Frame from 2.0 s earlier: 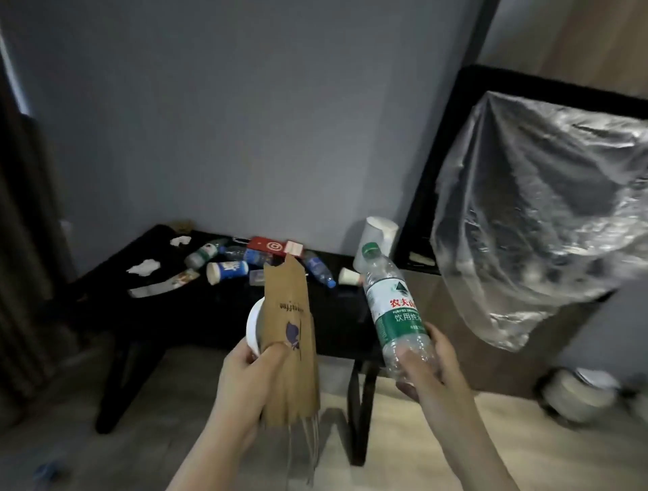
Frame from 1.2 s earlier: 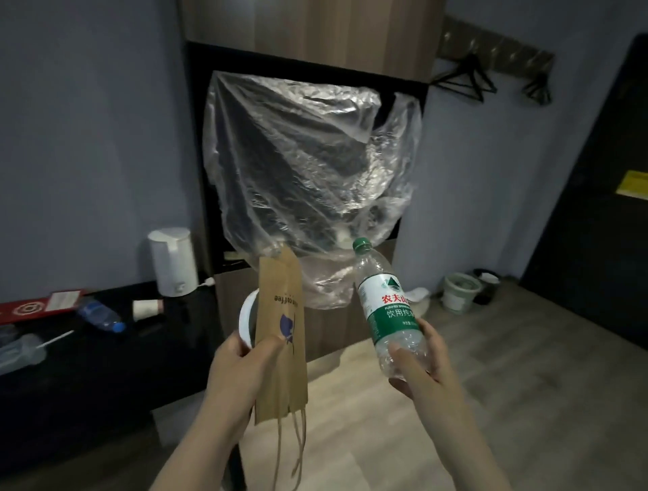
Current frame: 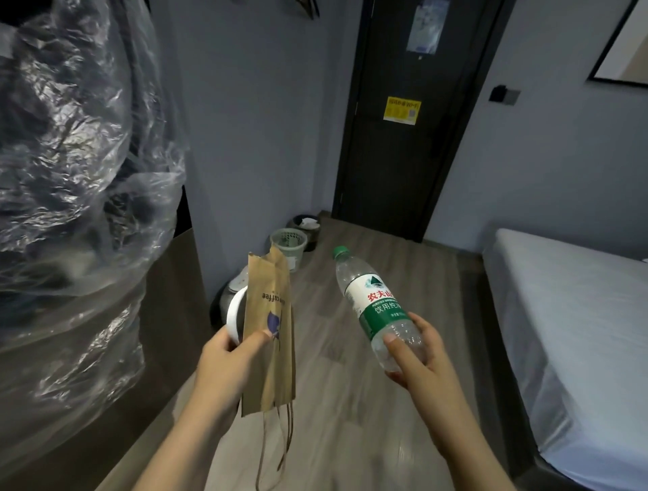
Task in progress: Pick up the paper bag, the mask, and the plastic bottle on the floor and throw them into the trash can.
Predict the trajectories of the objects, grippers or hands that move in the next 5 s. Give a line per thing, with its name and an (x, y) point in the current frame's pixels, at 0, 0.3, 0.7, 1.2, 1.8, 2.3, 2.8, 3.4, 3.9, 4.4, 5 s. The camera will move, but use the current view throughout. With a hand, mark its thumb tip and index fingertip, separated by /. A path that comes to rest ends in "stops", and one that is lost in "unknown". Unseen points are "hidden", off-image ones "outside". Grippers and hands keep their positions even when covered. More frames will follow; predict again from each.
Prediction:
brown paper bag with white-lidded coffee cup: (266, 326) (287, 246) (285, 207) (273, 176) (286, 154) (284, 152) (282, 150) (299, 157) (311, 182) (308, 208) (310, 217)
green-label plastic water bottle: (377, 307) (365, 273) (348, 263) (336, 249) (327, 227) (321, 232) (294, 241) stops
left hand: (272, 328)/(266, 326) (295, 242)/(292, 241) (289, 204)/(289, 204) (275, 175)/(276, 173) (287, 153)/(287, 150) (284, 152)/(284, 149) (282, 150)/(282, 149) (300, 160)/(299, 156) (312, 183)/(310, 184) (310, 207)/(304, 208) (317, 216)/(304, 216)
right hand: (388, 335)/(403, 308) (380, 252)/(391, 236) (351, 214)/(360, 203) (323, 180)/(333, 174) (322, 159)/(329, 155) (313, 164)/(318, 160) (301, 168)/(306, 166) (321, 168)/(323, 169) (330, 182)/(332, 184) (329, 205)/(331, 206) (328, 214)/(329, 215)

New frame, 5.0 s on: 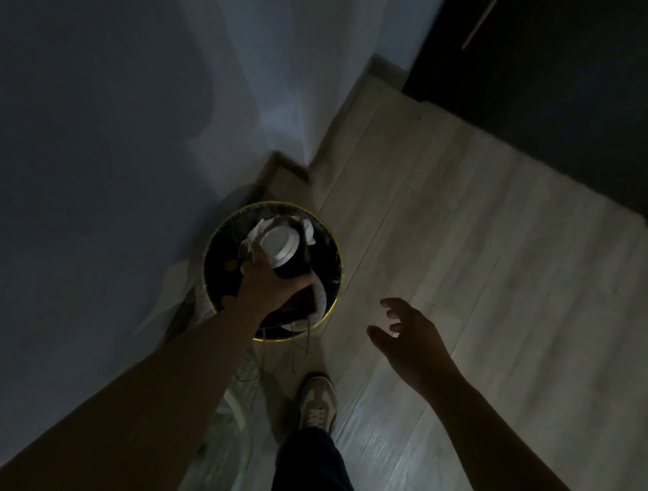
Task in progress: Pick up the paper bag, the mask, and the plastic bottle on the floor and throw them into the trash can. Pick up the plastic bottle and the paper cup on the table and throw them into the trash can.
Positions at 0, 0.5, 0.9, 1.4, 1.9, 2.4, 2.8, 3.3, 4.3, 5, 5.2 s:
brown paper bag with white-lidded coffee cup: (283, 263) (280, 306) (280, 306) hidden hidden hidden hidden hidden hidden hidden hidden
left hand: (313, 275)/(256, 240) (261, 350)/(254, 333) unknown
right hand: (366, 325)/(379, 295) (406, 423)/(428, 360) unknown

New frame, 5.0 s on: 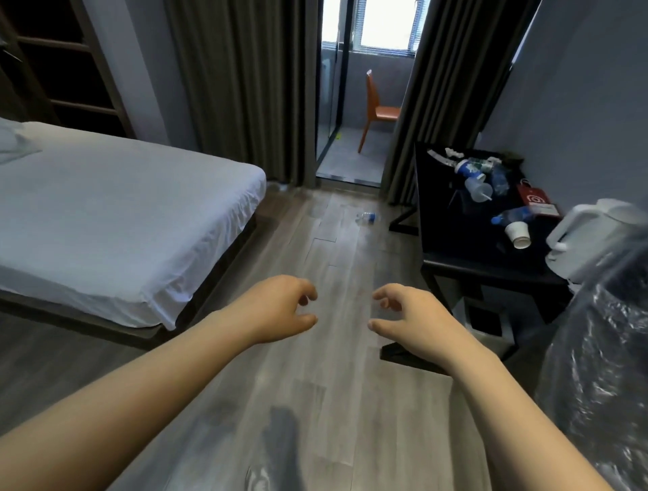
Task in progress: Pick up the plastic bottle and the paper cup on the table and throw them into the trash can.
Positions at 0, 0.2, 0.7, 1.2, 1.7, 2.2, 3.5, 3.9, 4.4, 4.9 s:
blue-label plastic water bottle: (367, 218) (367, 218) (367, 218) (367, 218) (367, 218) (367, 218) (367, 218) (367, 218) (372, 217) (369, 201)
left hand: (319, 315)/(320, 293) (322, 263)/(322, 250) (321, 184)/(323, 178) (350, 149)/(350, 147) (360, 133)/(360, 132) (362, 121)/(364, 122) (367, 171)/(366, 172) (361, 201)/(359, 200) (367, 217)/(367, 213) (366, 199)/(363, 198)
right hand: (366, 320)/(370, 293) (360, 270)/(365, 251) (346, 194)/(352, 185) (372, 156)/(376, 153) (378, 139)/(383, 137) (379, 129)/(384, 129) (382, 175)/(386, 179) (373, 204)/(377, 207) (371, 221)/(376, 223) (373, 200)/(378, 203)

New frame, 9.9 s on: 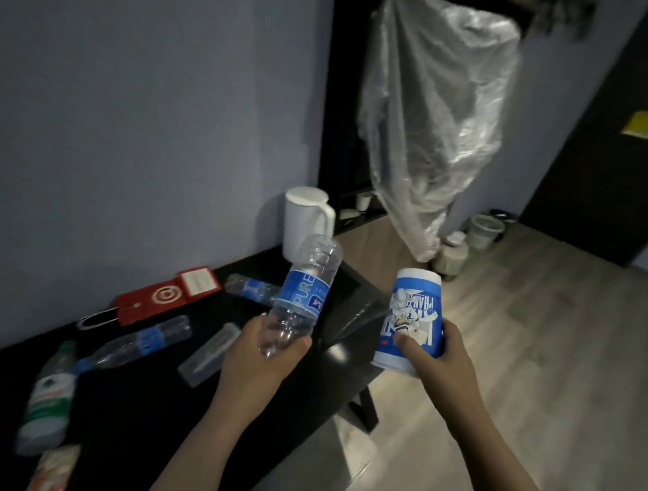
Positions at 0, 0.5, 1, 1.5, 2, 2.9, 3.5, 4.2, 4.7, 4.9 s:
blue-label plastic water bottle: (302, 294) (540, 258) (577, 195) (589, 183) (633, 184) (607, 167) (591, 160) (557, 157) (547, 153) (536, 159)
blue and white printed paper cup: (410, 322) outside outside outside outside outside (643, 166) (601, 154) (582, 145) (569, 150)
left hand: (307, 338)/(289, 325) (554, 291)/(527, 285) (585, 209)/(556, 214) (601, 191)/(576, 191) (642, 193)/(625, 192) (612, 172)/(602, 168) (595, 165)/(594, 159) (560, 157)/(550, 154) (551, 153)/(541, 150) (539, 158)/(531, 157)
right hand: (398, 333)/(422, 315) (646, 336)/outside outside outside outside outside (638, 168)/(643, 168) (597, 154)/(601, 154) (579, 146)/(580, 146) (566, 151)/(567, 151)

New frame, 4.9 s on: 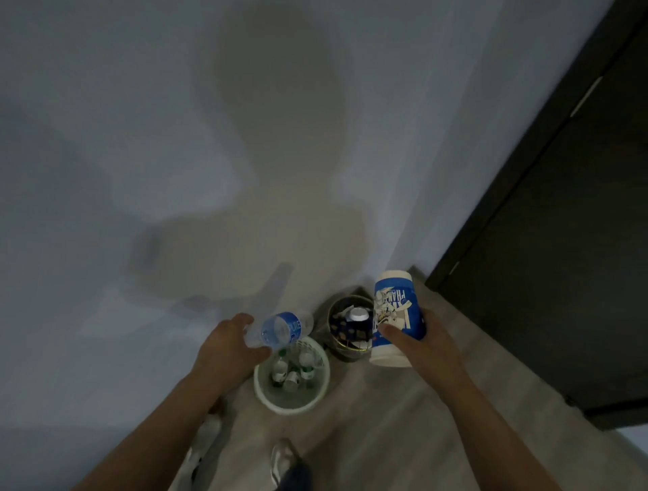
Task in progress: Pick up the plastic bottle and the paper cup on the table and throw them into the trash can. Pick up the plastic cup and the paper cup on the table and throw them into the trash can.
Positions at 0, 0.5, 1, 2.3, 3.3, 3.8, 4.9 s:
blue-label plastic water bottle: (278, 331) (287, 332) (312, 308) hidden hidden hidden hidden
blue and white printed paper cup: (396, 318) (373, 303) (390, 316) (360, 273) hidden hidden hidden
left hand: (267, 350)/(253, 326) (282, 336)/(270, 320) (315, 326)/(306, 318) (332, 288)/(324, 280) unknown
right hand: (381, 327)/(400, 310) (362, 310)/(377, 302) (380, 316)/(396, 316) (372, 277)/(367, 267) unknown

